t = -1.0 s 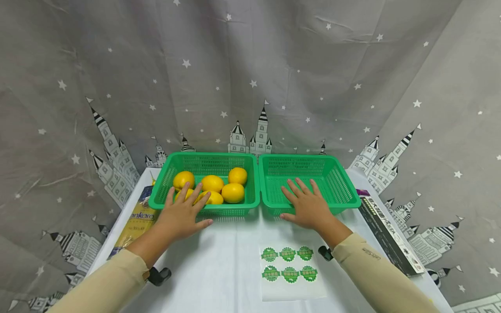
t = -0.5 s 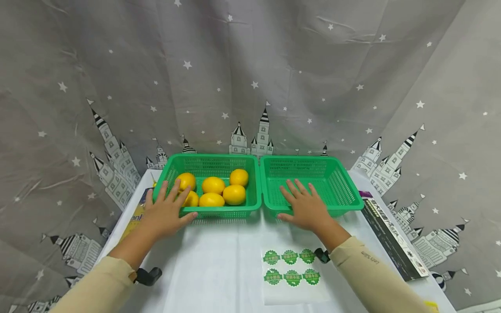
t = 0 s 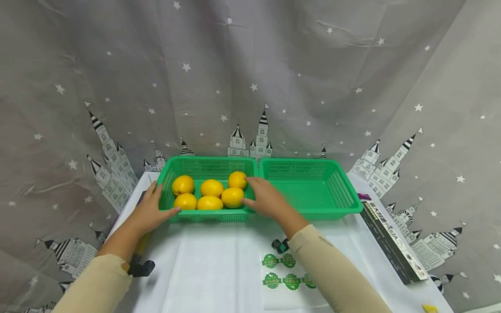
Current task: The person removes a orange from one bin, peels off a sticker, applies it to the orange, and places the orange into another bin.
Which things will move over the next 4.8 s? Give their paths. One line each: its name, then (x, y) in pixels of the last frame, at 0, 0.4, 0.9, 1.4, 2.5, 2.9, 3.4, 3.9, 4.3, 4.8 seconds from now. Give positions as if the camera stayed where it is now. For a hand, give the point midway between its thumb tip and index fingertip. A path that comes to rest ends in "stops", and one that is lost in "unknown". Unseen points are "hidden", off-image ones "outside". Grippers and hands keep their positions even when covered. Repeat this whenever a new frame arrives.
orange: (233, 197) (231, 198) (231, 198) (230, 191) (225, 248) stops
round green sticker: (270, 261) (270, 261) (270, 261) (270, 261) (270, 261) (270, 261) (270, 261) (270, 261) (271, 261) (238, 247)
right hand: (234, 190) (221, 193) (221, 191) (219, 191) (218, 241) (251, 237) (259, 255) (260, 257) (264, 256) (234, 241)

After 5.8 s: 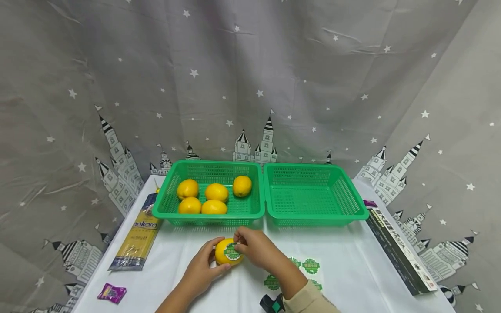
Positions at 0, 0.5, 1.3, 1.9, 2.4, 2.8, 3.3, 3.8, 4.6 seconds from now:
orange: (229, 253) (226, 254) (228, 252) (222, 258) (222, 258) (220, 261) stops
round green sticker: (233, 251) (229, 253) (229, 248) (225, 254) (222, 255) (220, 255) (222, 256) (225, 256) (222, 259)
left hand: (219, 250) (216, 248) (214, 239) (214, 244) (209, 241) (216, 252) (212, 246) stops
right hand: (225, 245) (222, 245) (225, 235) (210, 249) (211, 248) (211, 244) (215, 242) (210, 254) (210, 257)

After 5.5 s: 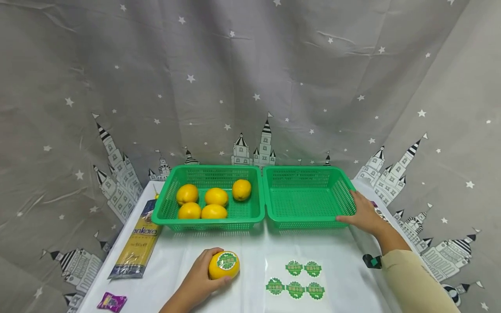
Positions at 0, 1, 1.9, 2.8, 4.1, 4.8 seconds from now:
orange: (224, 266) (289, 202) (284, 209) stops
orange: (214, 213) (214, 213) (214, 213) (214, 213) (217, 212) (221, 264)
round green sticker: (226, 261) (291, 201) hidden hidden (278, 202) (278, 202)
left hand: (219, 261) (281, 202) (251, 196) (163, 204) (163, 203) (166, 215)
right hand: (334, 203) (338, 205) (338, 205) (324, 201) (212, 211) (216, 257)

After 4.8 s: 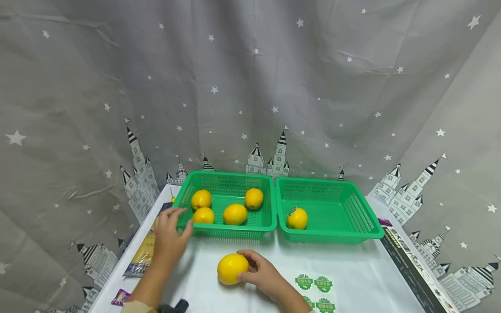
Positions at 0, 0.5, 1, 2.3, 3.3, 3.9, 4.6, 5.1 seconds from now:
round green sticker: (284, 297) (284, 297) (284, 297) (288, 302) (236, 268) (235, 266) (236, 264) (232, 266)
left hand: (183, 217) (225, 265) (225, 263) (225, 264) (224, 263) (222, 255) (220, 252) (217, 252)
right hand: (228, 262) (232, 260) (274, 289) (280, 296) (228, 263) (230, 258) (235, 248) (224, 259)

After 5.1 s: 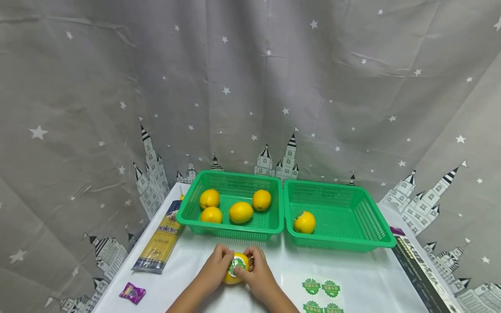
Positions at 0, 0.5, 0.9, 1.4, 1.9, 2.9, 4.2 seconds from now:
orange: (236, 268) (235, 269) (233, 272) (233, 270) (233, 268) (234, 268) (303, 205)
round green sticker: (237, 267) (236, 269) (233, 274) (234, 272) (234, 269) (236, 267) (304, 204)
left hand: (223, 252) (226, 253) (226, 254) (228, 267) (226, 267) (228, 264) (293, 204)
right hand: (229, 259) (226, 264) (230, 256) (231, 255) (231, 255) (355, 222) (359, 226)

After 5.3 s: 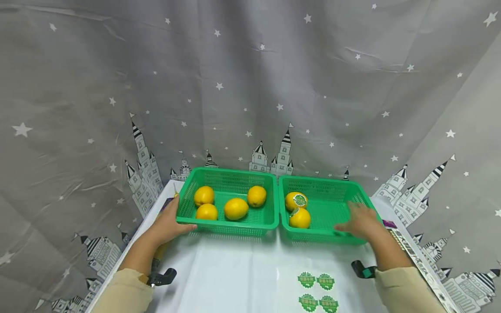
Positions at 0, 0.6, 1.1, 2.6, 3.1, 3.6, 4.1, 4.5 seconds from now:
orange: (236, 209) (234, 209) (229, 212) (239, 268) stops
left hand: (181, 206) (179, 205) (178, 207) (228, 258) (231, 264) (231, 264) unknown
right hand: (318, 212) (228, 204) (223, 211) (238, 262) (287, 263) (291, 273) (292, 274) (296, 275)

